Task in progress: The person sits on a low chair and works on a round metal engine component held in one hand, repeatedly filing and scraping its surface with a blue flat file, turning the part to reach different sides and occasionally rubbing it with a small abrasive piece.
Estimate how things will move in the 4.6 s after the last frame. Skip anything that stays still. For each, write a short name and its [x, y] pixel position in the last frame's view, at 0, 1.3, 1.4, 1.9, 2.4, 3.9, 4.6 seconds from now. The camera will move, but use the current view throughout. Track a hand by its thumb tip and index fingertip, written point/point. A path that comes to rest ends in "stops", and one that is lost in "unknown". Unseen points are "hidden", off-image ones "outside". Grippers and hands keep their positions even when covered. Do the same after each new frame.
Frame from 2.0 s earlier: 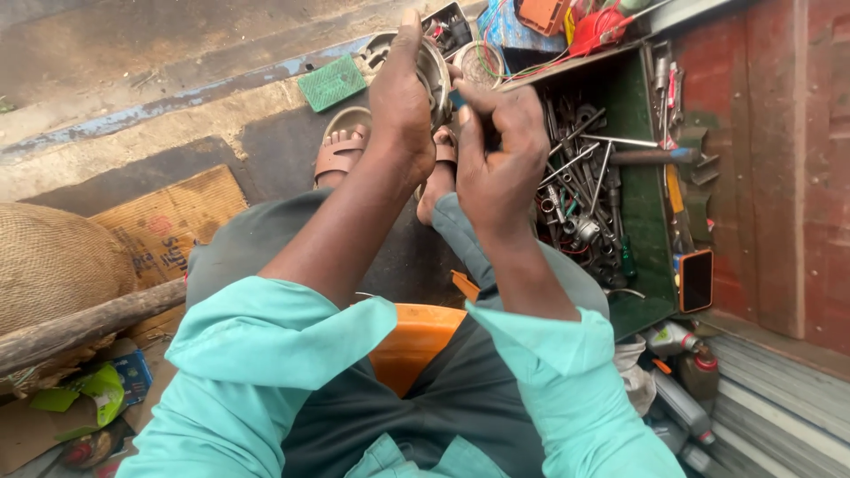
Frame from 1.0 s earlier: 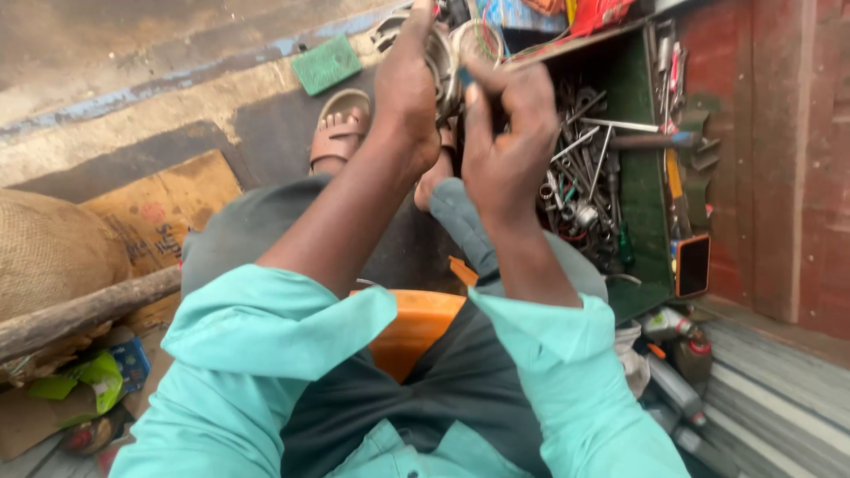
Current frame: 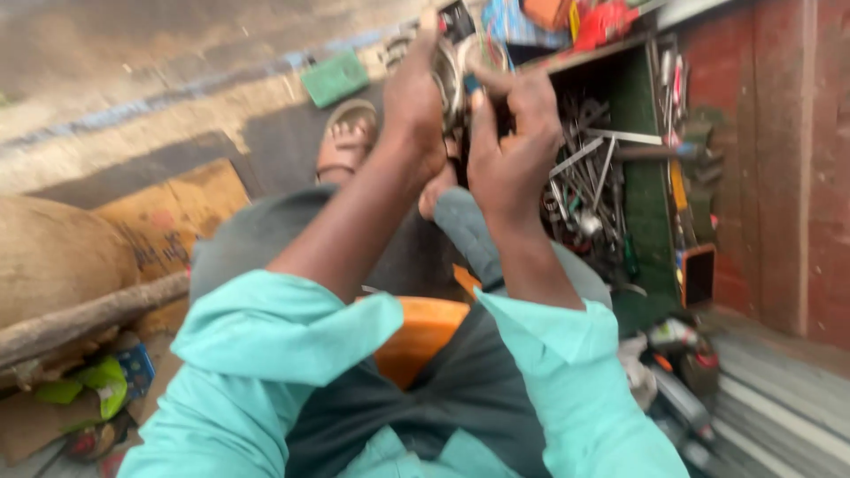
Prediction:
curved metal brake shoe: [449, 80] [446, 74] [445, 67] [454, 76] [449, 78] [460, 66] [469, 76]
blue flat file blade: [471, 84] [470, 98] [470, 88] [477, 84] [470, 92] [495, 56] [513, 72]
left hand: [420, 29]/[453, 30] [413, 20]/[451, 40] [417, 13]/[449, 33] [429, 21]/[457, 35] [420, 25]/[450, 37] [428, 2]/[462, 24] outside/[480, 26]
right hand: [476, 100]/[474, 79] [480, 103]/[475, 83] [480, 105]/[478, 85] [483, 99]/[479, 75] [479, 99]/[476, 78] [503, 74]/[505, 51] [517, 52]/[516, 35]

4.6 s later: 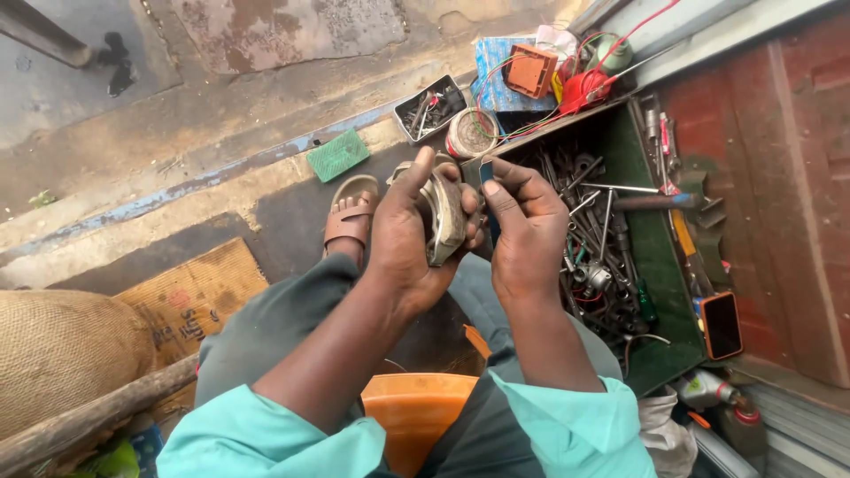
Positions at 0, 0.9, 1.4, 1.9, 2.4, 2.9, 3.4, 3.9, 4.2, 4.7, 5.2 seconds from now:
curved metal brake shoe: [445, 216] [434, 188] [433, 175] [475, 199] [469, 165] [461, 178] [466, 177] [469, 176] [468, 173] stops
blue flat file blade: [490, 199] [469, 241] [477, 240] [508, 183] [511, 175] [478, 193] [480, 188] [487, 181] [486, 177] [483, 176] [475, 188]
left hand: [419, 149]/[451, 172] [421, 167]/[446, 138] [457, 178]/[462, 185] [483, 209]/[466, 195] [450, 153]/[461, 182] [453, 158]/[456, 185] [460, 168]/[463, 181] [459, 166]/[461, 185] [455, 164]/[459, 182] [455, 163]/[450, 195] [453, 166]/[458, 188]
right hand: [491, 182]/[490, 165] [469, 201]/[465, 195] [481, 196]/[477, 184] [508, 188]/[506, 183] [510, 188]/[512, 171] [479, 203]/[479, 175] [481, 200]/[481, 172] [487, 196]/[487, 168] stops

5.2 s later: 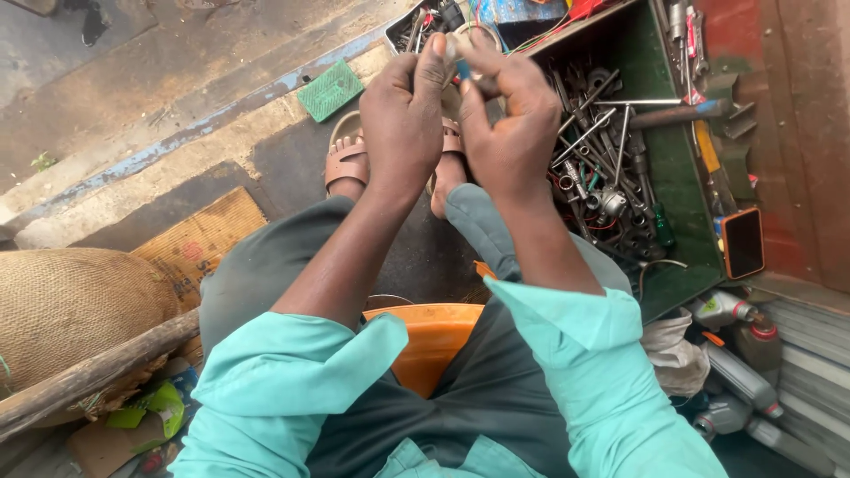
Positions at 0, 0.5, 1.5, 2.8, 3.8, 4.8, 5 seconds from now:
curved metal brake shoe: [452, 56] [459, 59] [464, 54] [458, 55] [459, 57] [481, 59] [476, 48]
blue flat file blade: [464, 70] [471, 69] [482, 48] [473, 128] [476, 129] [492, 121] [489, 113]
left hand: [438, 47]/[448, 80] [447, 43]/[447, 81] [445, 49]/[453, 85] [446, 53]/[456, 70] [438, 53]/[459, 84] [467, 60]/[459, 54] [461, 59]/[461, 62]
right hand: [472, 75]/[470, 40] [475, 82]/[472, 44] [482, 73]/[482, 35] [479, 69]/[479, 32] [483, 72]/[481, 37] [493, 65]/[492, 33] [496, 60]/[495, 27]

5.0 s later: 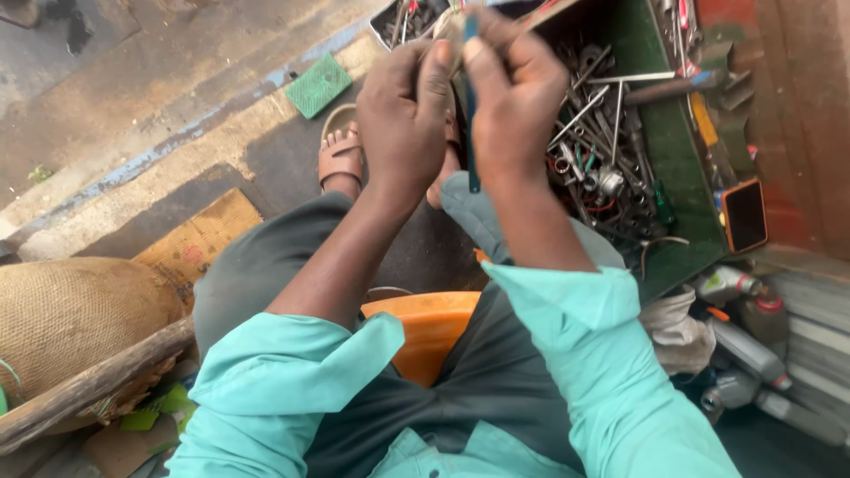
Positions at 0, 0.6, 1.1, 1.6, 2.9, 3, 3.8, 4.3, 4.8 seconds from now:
curved metal brake shoe: [453, 41] [457, 37] [455, 41] [446, 37] [432, 43] [436, 41] [439, 48] [423, 54] [428, 63]
blue flat file blade: [470, 106] [472, 102] [475, 110] [479, 89] [464, 100] [457, 106] [460, 111] [431, 47] [450, 116]
left hand: [437, 53]/[439, 56] [438, 50]/[439, 59] [448, 49]/[442, 59] [433, 41]/[435, 52] [420, 38]/[425, 50] [418, 38]/[431, 49] [424, 47]/[437, 66] [409, 48]/[416, 63] [409, 52]/[413, 69]
right hand: [473, 52]/[471, 18] [474, 49]/[473, 14] [476, 49]/[475, 13] [467, 42]/[460, 11] [444, 49]/[442, 19] [440, 52]/[435, 24] [444, 53]/[443, 32] [438, 58]/[431, 35] [433, 69]/[429, 29]

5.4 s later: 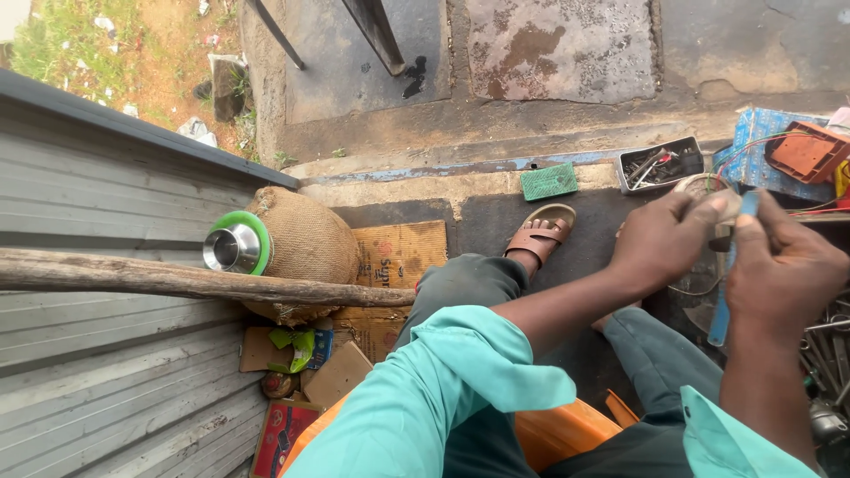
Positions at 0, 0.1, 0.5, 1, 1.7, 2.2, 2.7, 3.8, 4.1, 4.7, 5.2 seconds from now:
curved metal brake shoe: [725, 211] [719, 208] [714, 214] [716, 215] [726, 213] [724, 211] [734, 222] [742, 223] [742, 220] [722, 216] [730, 227]
blue flat file blade: [730, 267] [727, 268] [723, 270] [725, 273] [728, 267] [726, 272] [737, 270] [744, 282] [742, 280] [728, 273] [735, 281]
left hand: [711, 198]/[699, 211] [710, 198]/[700, 210] [712, 202]/[704, 222] [708, 200]/[702, 216] [722, 202]/[713, 210] [722, 197]/[712, 209] [717, 214]/[705, 207] [738, 215]/[731, 238] [746, 214]/[729, 234] [725, 212]/[723, 225] [725, 213]/[721, 231]
right hand: [740, 216]/[760, 186] [740, 220]/[757, 193] [739, 221]/[752, 198] [742, 220]/[762, 194] [753, 216]/[772, 189] [748, 218]/[768, 189] [747, 221]/[764, 192] [776, 238]/[801, 213] [773, 234]/[796, 207] [769, 233]/[793, 206] [755, 234]/[773, 211]

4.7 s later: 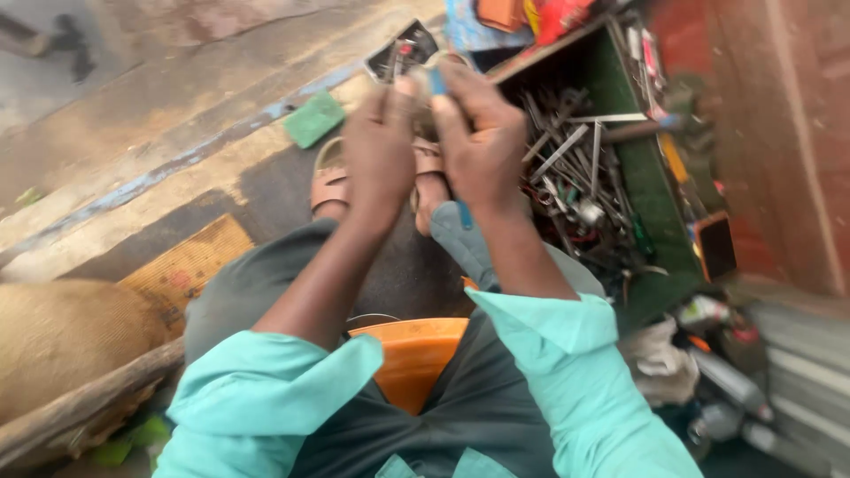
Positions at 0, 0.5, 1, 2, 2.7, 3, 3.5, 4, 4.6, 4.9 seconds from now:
curved metal brake shoe: [420, 92] [433, 99] [435, 96] [445, 101] [436, 105] [431, 98] [438, 93] [441, 88] [450, 93] [449, 92]
blue flat file blade: [448, 149] [460, 149] [463, 137] [465, 143] [459, 152] [457, 152] [458, 144] [461, 136] [467, 130] [464, 128]
left hand: [416, 88]/[428, 99] [418, 89]/[431, 106] [413, 88]/[430, 113] [428, 83]/[437, 113] [428, 83]/[438, 112] [418, 77]/[435, 105] [424, 77]/[436, 110] [421, 78]/[432, 106] [435, 84]/[436, 95] [437, 87]/[437, 99]
right hand: [455, 93]/[458, 56] [450, 97]/[452, 66] [456, 93]/[456, 61] [456, 95]/[454, 63] [459, 93]/[457, 58] [456, 98]/[457, 64] [457, 94]/[458, 60] [454, 88]/[457, 54] [465, 81]/[472, 43] [463, 77]/[467, 41]

